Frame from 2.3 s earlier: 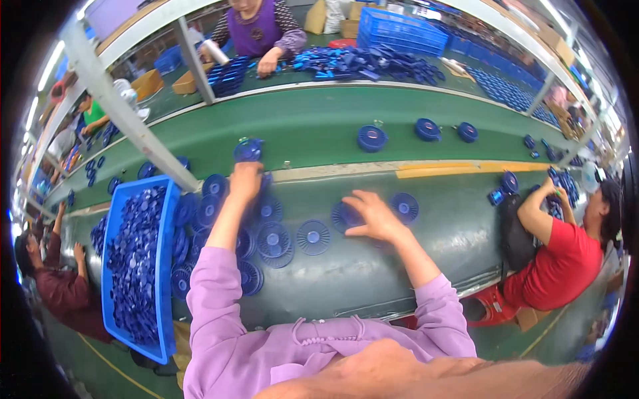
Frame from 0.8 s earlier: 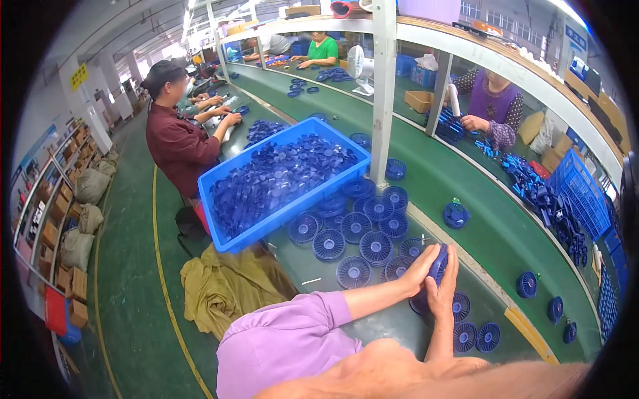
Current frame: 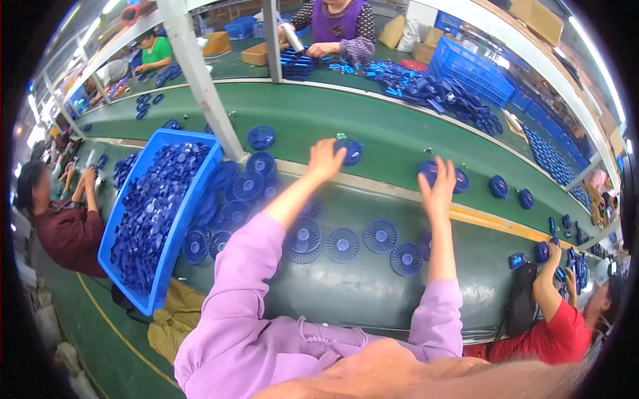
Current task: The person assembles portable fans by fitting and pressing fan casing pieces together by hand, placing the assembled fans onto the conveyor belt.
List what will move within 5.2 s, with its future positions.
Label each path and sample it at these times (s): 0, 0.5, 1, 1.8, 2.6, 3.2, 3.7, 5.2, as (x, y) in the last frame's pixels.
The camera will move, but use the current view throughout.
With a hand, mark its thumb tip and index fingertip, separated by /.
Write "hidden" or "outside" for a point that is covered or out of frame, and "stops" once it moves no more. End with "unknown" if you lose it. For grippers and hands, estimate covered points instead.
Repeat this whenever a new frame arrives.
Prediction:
blue fan body with motor: (429, 173) (496, 195) stops
blue fan body with motor: (348, 152) (354, 157) (353, 195) (359, 200) (365, 178) (519, 190) stops
blue fan body with motor: (261, 138) (261, 138) (261, 138) (261, 138) (261, 138) (316, 146) (334, 156) (355, 207)
round blue fan grille: (429, 172) (496, 194) stops
round blue fan grille: (380, 236) (379, 227) (361, 190) (351, 197) (365, 176) (445, 157) stops
round blue fan grille: (427, 244) (427, 244) (427, 244) (427, 244) (427, 244) (428, 242) (418, 230) (358, 207)
left hand: (346, 151)/(335, 141) (340, 150)/(336, 141) (341, 185)/(346, 176) (342, 196)/(339, 182) (364, 175)/(355, 156) (308, 149)/(301, 140) (326, 150)/(321, 145) (337, 198)/(341, 185)
right hand: (418, 179)/(435, 159) (376, 240)/(378, 221) (367, 189)/(379, 169) (347, 205)/(348, 186) (372, 165)/(359, 160) (418, 251)/(435, 225) (417, 223)/(427, 207) (347, 217)/(359, 185)

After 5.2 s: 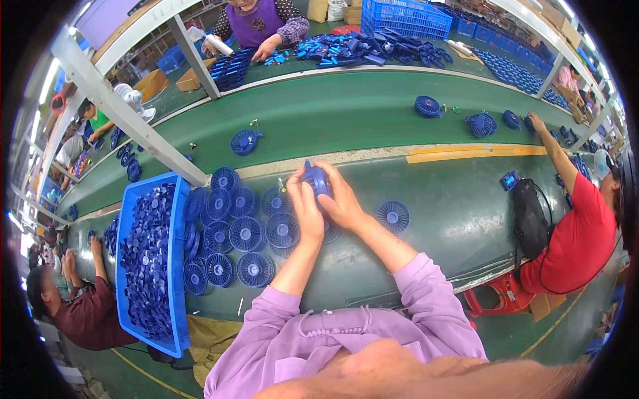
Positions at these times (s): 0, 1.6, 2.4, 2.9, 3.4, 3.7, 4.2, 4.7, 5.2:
blue fan body with motor: (315, 186) (464, 128) stops
blue fan body with motor: (245, 142) (276, 134) (288, 150) (298, 185) (296, 186) (296, 183) (358, 122) (457, 132) (457, 132)
blue fan body with motor: hidden (214, 149) (214, 149) (214, 149) (214, 149) (214, 149) (214, 149) (249, 143) (281, 146)
round blue fan grille: (319, 185) (393, 113) (393, 113) hidden hidden hidden hidden hidden hidden
round blue fan grille: (326, 228) (326, 228) (326, 167) (303, 186) (301, 186) (299, 183) (359, 122) (414, 128) hidden
round blue fan grille: (392, 216) (392, 216) (392, 216) (392, 216) (392, 216) (392, 216) (392, 216) (389, 221) (351, 172)
left hand: (302, 183)/(303, 169) (278, 132)/(270, 120) (272, 141)/(271, 139) (279, 172)/(298, 164) (277, 182)/(284, 168) (291, 187)/(285, 170) (313, 152)/(299, 133) (249, 144)/(249, 133) (266, 141)/(263, 135)
right hand: (316, 198)/(319, 163) (334, 209)/(331, 173) (324, 170)/(325, 167) (305, 185)/(299, 162) (307, 193)/(302, 162) (306, 183)/(300, 168) (358, 114)/(371, 109) (388, 245)/(385, 208) (347, 177)/(347, 173)

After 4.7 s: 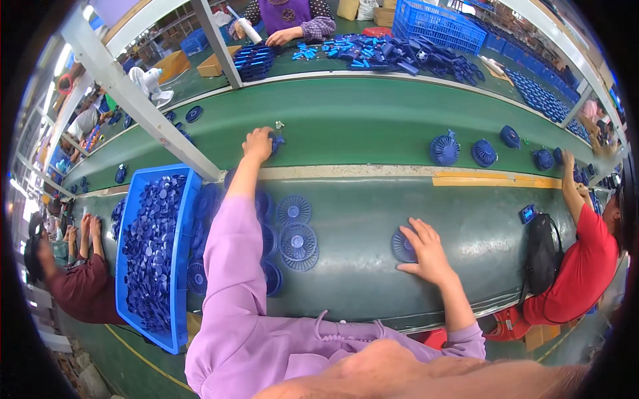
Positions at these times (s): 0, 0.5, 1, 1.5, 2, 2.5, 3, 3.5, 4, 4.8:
blue fan body with motor: (270, 144) (307, 158) (347, 203) (328, 205) (324, 192) (405, 140) stops
round blue fan grille: (407, 244) (377, 190) (335, 190) (324, 195) (326, 187) (392, 126) hidden hidden hidden hidden
left hand: (268, 141)/(269, 129) (288, 142)/(285, 135) (306, 177)/(329, 168) (304, 185)/(313, 175) (315, 187)/(312, 177) (263, 267)/(260, 256) (215, 271)/(195, 264) (218, 259)/(212, 251) (279, 238)/(275, 225) (376, 291)/(380, 282)
right hand: (401, 266)/(404, 228) (371, 195)/(371, 189) (340, 190)/(344, 163) (316, 222)/(330, 172) (324, 195)/(327, 176) (385, 155)/(396, 136) (386, 155)/(391, 142) (385, 171)/(388, 159) (382, 181)/(384, 170) (382, 177)/(385, 166)

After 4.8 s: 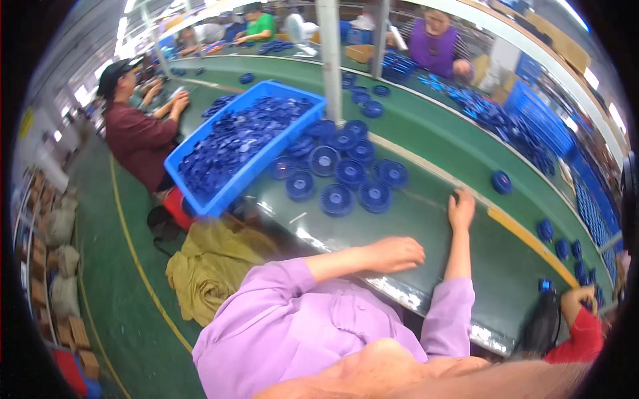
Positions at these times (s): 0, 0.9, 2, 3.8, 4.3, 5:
blue fan body with motor: (371, 109) (371, 109) (371, 109) (371, 109) (371, 109) (437, 151)
left hand: (413, 267)/(420, 262) (433, 286)/(441, 278) (433, 285)/(437, 281) (435, 284)/(439, 282) (442, 193)/(441, 191) (425, 145)/(420, 142)
right hand: (451, 197)/(457, 191) (454, 209)/(457, 202) (453, 208)/(457, 201) (455, 210)/(458, 202) (446, 208)/(451, 200) (446, 210)/(450, 203)

